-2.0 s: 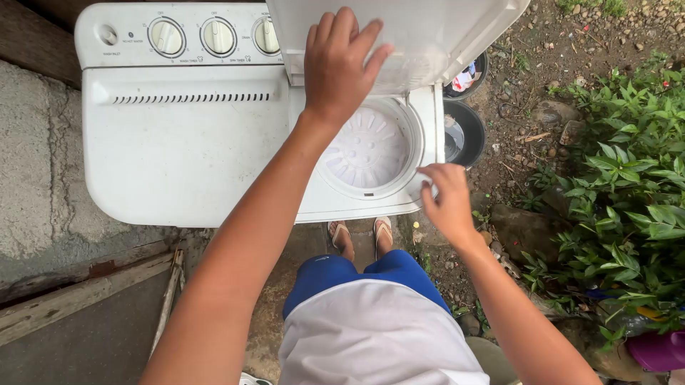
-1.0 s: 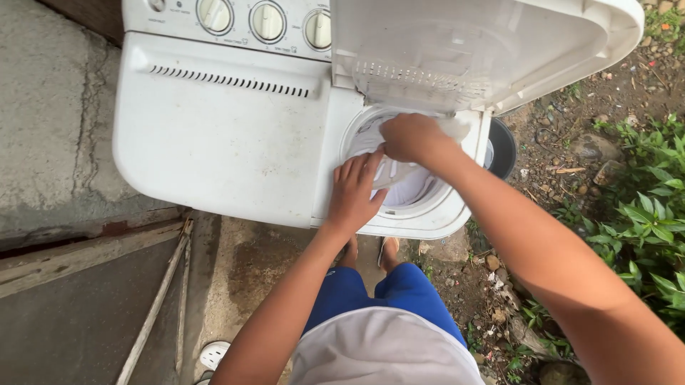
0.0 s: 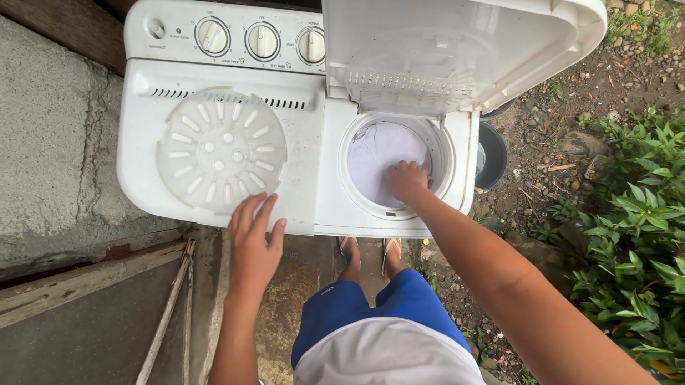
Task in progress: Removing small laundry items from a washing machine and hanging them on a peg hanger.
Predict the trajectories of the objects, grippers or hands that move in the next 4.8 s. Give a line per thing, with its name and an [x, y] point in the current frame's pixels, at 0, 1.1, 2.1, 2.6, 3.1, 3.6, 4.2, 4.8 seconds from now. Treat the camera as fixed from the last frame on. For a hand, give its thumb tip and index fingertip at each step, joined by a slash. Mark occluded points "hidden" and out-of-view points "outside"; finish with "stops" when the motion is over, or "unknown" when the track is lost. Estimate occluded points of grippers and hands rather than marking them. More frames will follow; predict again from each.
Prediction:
white underwear with green trim: [385, 160] [415, 167] [546, 156] [602, 172] [564, 173] outside outside outside
left hand: [284, 222]/[276, 197] [375, 147]/[377, 134] outside outside outside outside outside outside
right hand: [397, 183]/[394, 171] [457, 144]/[455, 132] outside outside outside outside unknown

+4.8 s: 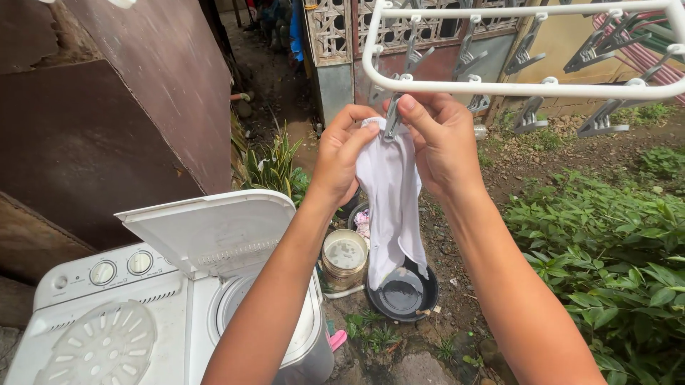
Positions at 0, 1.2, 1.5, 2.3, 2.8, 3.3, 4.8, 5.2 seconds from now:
white underwear with green trim: [392, 198] [442, 199] stops
floral underwear with pink trim: hidden [277, 312] [245, 309] [248, 290] [281, 283] [306, 304] [460, 276] [506, 204]
white peg hanger with gray clips: [524, 37] hidden hidden hidden hidden hidden [581, 74] [573, 62]
left hand: [374, 126]/[377, 119] [220, 352]/[227, 347] [235, 326]/[230, 311] [212, 278]/[218, 279] [282, 275]/[280, 265] [291, 292]/[285, 292] [485, 240]/[491, 238] [495, 162]/[506, 161]
right hand: [406, 101]/[400, 88] [294, 324]/[295, 323] [255, 291]/[262, 293] [295, 286]/[287, 269] [295, 274]/[294, 266] [309, 287]/[300, 281] [564, 176]/[572, 137] [542, 126]/[531, 108]

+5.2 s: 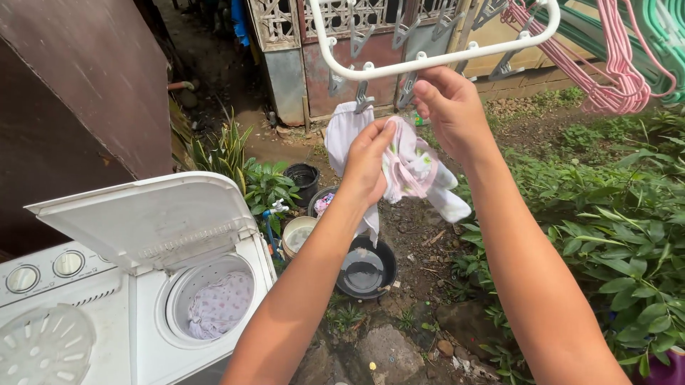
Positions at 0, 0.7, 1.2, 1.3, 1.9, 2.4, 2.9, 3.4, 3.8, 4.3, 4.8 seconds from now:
floral underwear with pink trim: [415, 169] [390, 163] [412, 150] stops
white underwear with small purple print: [219, 305] [219, 305] [219, 305] [219, 305] [241, 287] [220, 275] [257, 254] [329, 266] [403, 267] [285, 215] [379, 94]
white peg hanger with gray clips: [433, 24] [428, 24] hidden hidden hidden hidden hidden [441, 1] [441, 1] [441, 1] outside
left hand: [392, 126]/[401, 125] [366, 105]/[367, 99] [224, 309]/[222, 303] [205, 329]/[203, 326] [197, 327]/[198, 323] [196, 283]/[195, 278] [182, 243]/[187, 246] [334, 232]/[336, 237] [396, 234]/[392, 237] [298, 121]/[299, 122] [381, 69]/[382, 63]
right hand: [418, 86]/[411, 71] [387, 88]/[386, 75] [276, 281]/[272, 272] [252, 297]/[247, 292] [250, 307]/[250, 304] [191, 255]/[183, 250] [273, 219]/[274, 216] [351, 235]/[351, 230] [400, 215]/[397, 211] [457, 25]/[465, 23] [401, 27]/[407, 37]

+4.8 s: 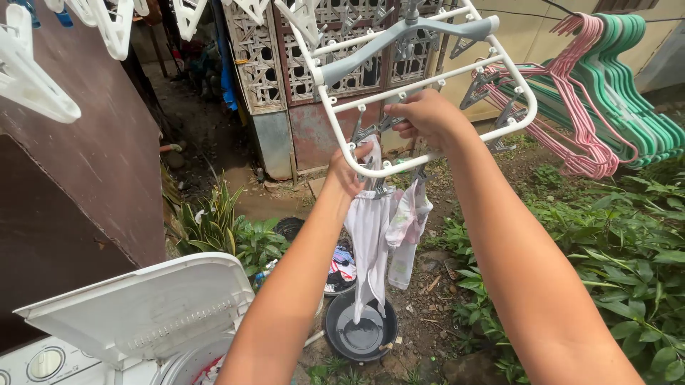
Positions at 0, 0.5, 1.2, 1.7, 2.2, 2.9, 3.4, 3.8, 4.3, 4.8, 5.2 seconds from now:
white underwear with small purple print: [367, 160] [387, 153] [389, 144] stops
gray underwear: outside outside outside [217, 376] [233, 362] [236, 305] [280, 289] [319, 348] [425, 252] [413, 218] [409, 212]
white peg hanger with gray clips: [412, 80] [404, 79] [433, 106] [433, 106] [433, 106] [433, 106] [433, 106] [433, 106] [433, 106] [432, 97] [436, 99]
left hand: [369, 144]/[370, 137] [386, 140]/[379, 122] [260, 327]/[259, 320] outside outside [213, 345]/[188, 327] [170, 315]/[171, 308] [323, 285]/[322, 281] [439, 206]/[442, 206] [425, 170]/[425, 169] [419, 167]/[416, 166]
right hand: [386, 109]/[392, 116] [391, 109]/[396, 113] [305, 304]/[302, 295] [233, 374]/[226, 372] [240, 367]/[239, 364] [177, 285]/[162, 285] [282, 254]/[272, 250] [326, 304]/[323, 278] [476, 172]/[475, 151] [457, 146]/[455, 138] [437, 150]/[437, 143]

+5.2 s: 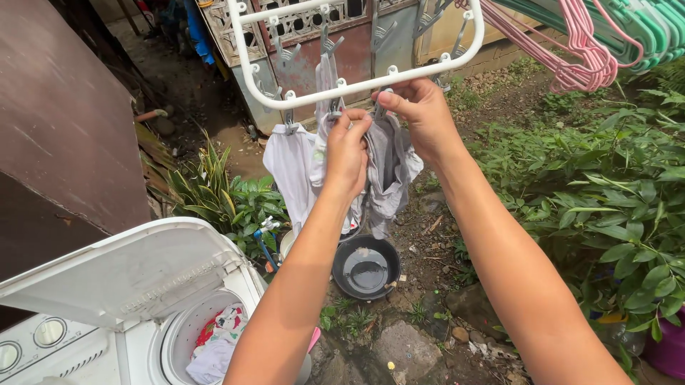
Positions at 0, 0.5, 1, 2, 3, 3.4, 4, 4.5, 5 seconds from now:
gray underwear: [391, 166] [366, 167] stops
plain white underwear: [212, 360] [212, 360] [212, 360] [196, 321] [327, 253] [373, 269] [461, 179] [409, 125] [410, 135]
white peg hanger with gray clips: [355, 30] [372, 95] [372, 95] [372, 95] [372, 95] [372, 95] [373, 15] [375, 6] [372, 7]
left hand: [368, 119]/[366, 118] [310, 235]/[313, 225] outside/[159, 377] [169, 309]/[166, 303] [263, 295]/[258, 291] [346, 266]/[343, 245] [445, 138]/[430, 121] [414, 124]/[388, 111] [411, 113]/[383, 96]
right hand: [382, 97]/[383, 87] [399, 173]/[403, 162] [222, 334]/[213, 327] [197, 266]/[193, 258] [374, 215]/[369, 217] [412, 215]/[407, 204] [465, 70]/[457, 55] [422, 85]/[428, 75] [408, 92]/[416, 78]

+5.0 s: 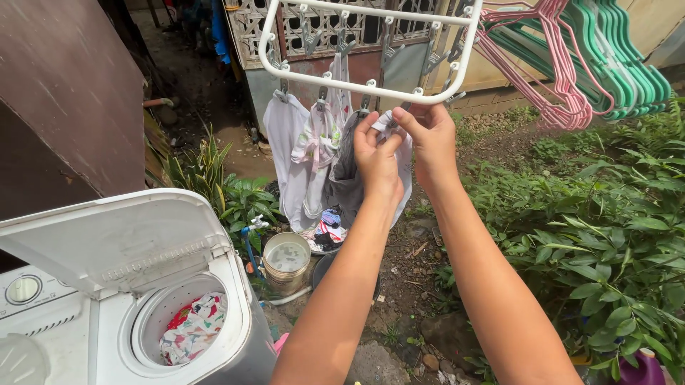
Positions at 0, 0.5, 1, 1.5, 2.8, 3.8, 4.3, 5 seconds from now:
plain white underwear: [398, 155] [399, 191] [399, 191] [399, 191] [399, 191] [399, 191] [399, 191] hidden
white garment with colorful print: [195, 329] [195, 329] [195, 329] [206, 309] [159, 263] [282, 208] [288, 191] [276, 170]
white peg hanger with gray clips: [372, 30] [355, 39] [355, 39] [355, 39] [355, 39] [340, 15] [325, 5] hidden
left hand: [399, 132]/[376, 113] [343, 223]/[338, 207] [148, 366]/[150, 359] [136, 364]/[141, 360] [158, 182]/[167, 183] [295, 118]/[299, 118] [291, 110]/[297, 103] [179, 309]/[180, 309]
right hand: [397, 111]/[406, 100] [403, 165]/[417, 153] [215, 307]/[207, 304] [216, 335]/[221, 315] [222, 106]/[241, 93] [302, 104]/[311, 85] [287, 93]/[298, 64] [236, 240]/[235, 234]

